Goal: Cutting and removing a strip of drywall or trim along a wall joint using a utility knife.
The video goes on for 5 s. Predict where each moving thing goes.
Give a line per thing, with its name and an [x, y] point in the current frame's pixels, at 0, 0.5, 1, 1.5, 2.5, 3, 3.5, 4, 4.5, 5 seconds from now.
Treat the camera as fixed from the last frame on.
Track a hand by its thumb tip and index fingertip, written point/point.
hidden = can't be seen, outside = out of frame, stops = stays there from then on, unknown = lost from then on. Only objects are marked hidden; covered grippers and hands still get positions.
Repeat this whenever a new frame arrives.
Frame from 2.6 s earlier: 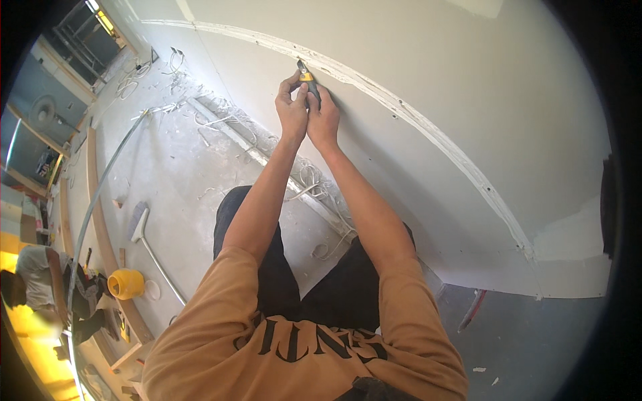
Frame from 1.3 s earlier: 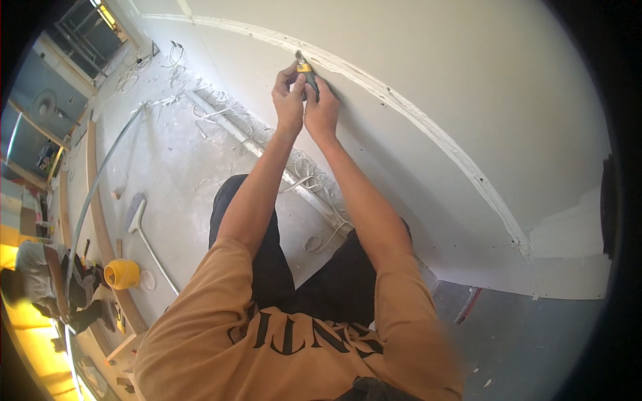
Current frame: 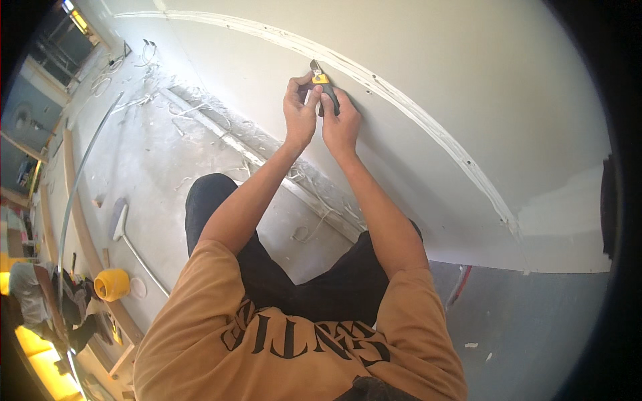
yellow and black utility knife: [324, 85] [330, 87] [329, 87] [340, 95] [419, 170] [314, 164] [327, 163] [298, 166] [325, 153] [353, 116]
left hand: [320, 87]/[314, 75] [326, 87]/[320, 76] [326, 87]/[318, 78] [336, 95]/[330, 82] [326, 84]/[328, 78] [202, 250]/[202, 252] [213, 283]/[214, 286] [214, 288]/[216, 291] [206, 282]/[208, 285] [196, 276]/[198, 277]
right hand: [325, 95]/[328, 91] [331, 96]/[335, 92] [330, 95]/[334, 92] [340, 103]/[346, 98] [431, 174]/[420, 168] [322, 181]/[326, 162] [325, 173]/[331, 166] [297, 174]/[302, 168] [329, 164]/[327, 153] [367, 128]/[357, 106]

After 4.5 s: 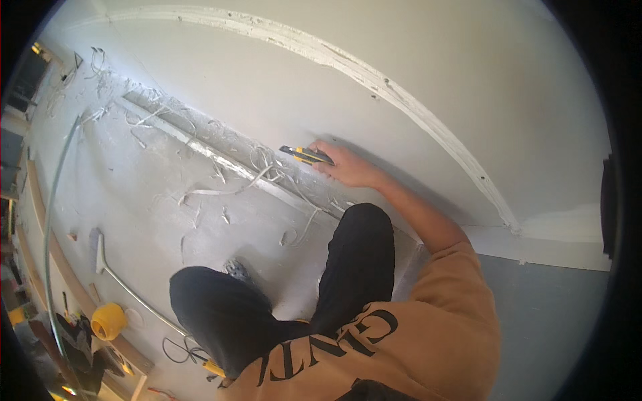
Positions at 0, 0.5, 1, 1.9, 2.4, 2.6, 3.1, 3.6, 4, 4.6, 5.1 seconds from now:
yellow and black utility knife: [307, 155] [346, 123] [325, 107] [330, 91] [322, 92] [326, 90] [335, 93] [339, 97] [351, 103] [364, 113] [371, 126]
left hand: [201, 301]/[203, 302] [189, 298]/[192, 297] [303, 88]/[295, 78] [323, 86]/[313, 70] [317, 86]/[305, 71] [318, 85]/[307, 71] [326, 90]/[318, 71] [333, 97]/[327, 76] [344, 103]/[338, 81] [361, 115]/[355, 94] [336, 96]/[335, 74]
right hand: [313, 168]/[309, 155] [364, 137]/[350, 111] [329, 110]/[322, 95] [333, 103]/[331, 83] [328, 102]/[324, 89] [330, 102]/[326, 90] [336, 107]/[333, 92] [342, 110]/[341, 95] [352, 116]/[352, 100] [370, 126]/[368, 109] [377, 131]/[371, 116]

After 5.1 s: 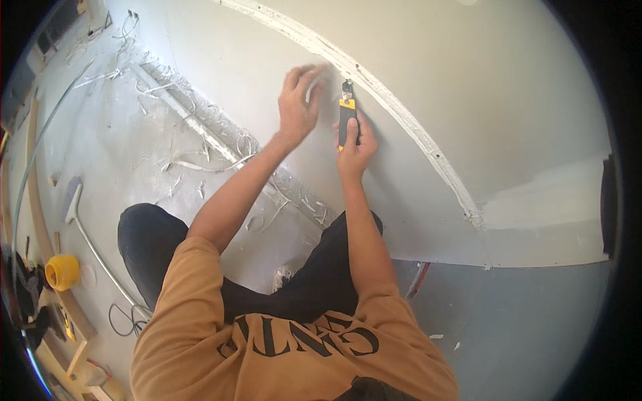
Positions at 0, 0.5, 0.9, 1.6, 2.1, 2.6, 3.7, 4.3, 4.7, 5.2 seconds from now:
yellow and black utility knife: [347, 114] [400, 109] [347, 56] [350, 56] [387, 85] [385, 83] [342, 129] [350, 107] stops
left hand: [322, 84]/[325, 66] [332, 69]/[330, 63] [303, 60]/[300, 54] [309, 58]/[308, 52] [349, 96]/[348, 81] [357, 110]/[358, 104] [341, 108]/[339, 95] [346, 106]/[342, 82] [342, 108]/[341, 90] [345, 110]/[347, 96]
right hand: [351, 118]/[348, 108] [397, 113]/[402, 93] [376, 69]/[349, 50] [374, 67]/[348, 50] [404, 97]/[384, 76] [397, 92]/[377, 74] [346, 128]/[333, 130] [346, 113]/[347, 114] stops

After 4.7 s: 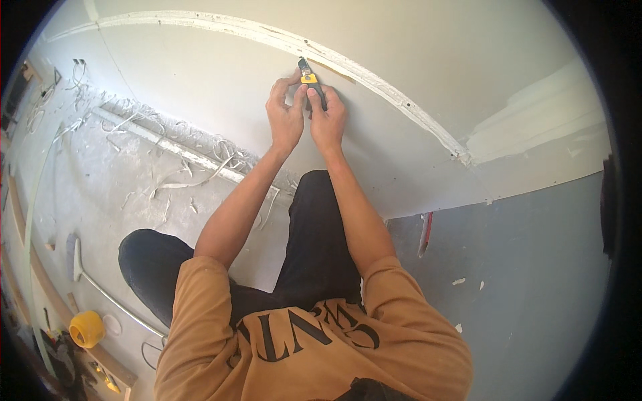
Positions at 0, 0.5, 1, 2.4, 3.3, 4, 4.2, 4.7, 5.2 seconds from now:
yellow and black utility knife: [311, 83] [313, 85] [324, 92] [352, 109] [382, 130] [415, 161] [421, 154] [351, 64] [340, 57]
left hand: [303, 87]/[298, 71] [307, 89]/[305, 75] [319, 95]/[318, 79] [346, 111]/[346, 96] [378, 132]/[378, 119] [406, 156]/[406, 146] [381, 115]/[376, 103] [316, 67]/[309, 59] [302, 61]/[304, 59]
right hand: [309, 90]/[310, 92] [311, 92]/[314, 92] [323, 98]/[325, 97] [350, 114]/[349, 113] [384, 136]/[381, 133] [416, 163]/[415, 159] [416, 160]/[427, 147] [370, 71]/[351, 60] [356, 61]/[335, 52]

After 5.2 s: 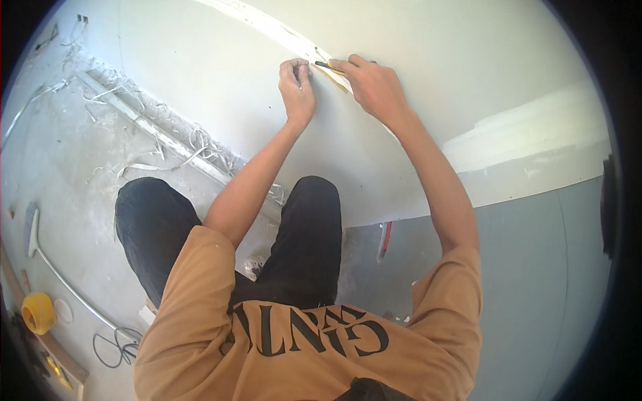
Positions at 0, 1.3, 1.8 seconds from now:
yellow and black utility knife: [339, 68] [365, 93] [360, 87]
thin white drywall strip: [327, 74] [328, 93] [328, 89]
left hand: [302, 66]/[304, 64] [322, 92]/[321, 91] [321, 88]/[320, 87]
right hand: [351, 75]/[335, 63] [382, 100]/[364, 87] [379, 94]/[357, 82]

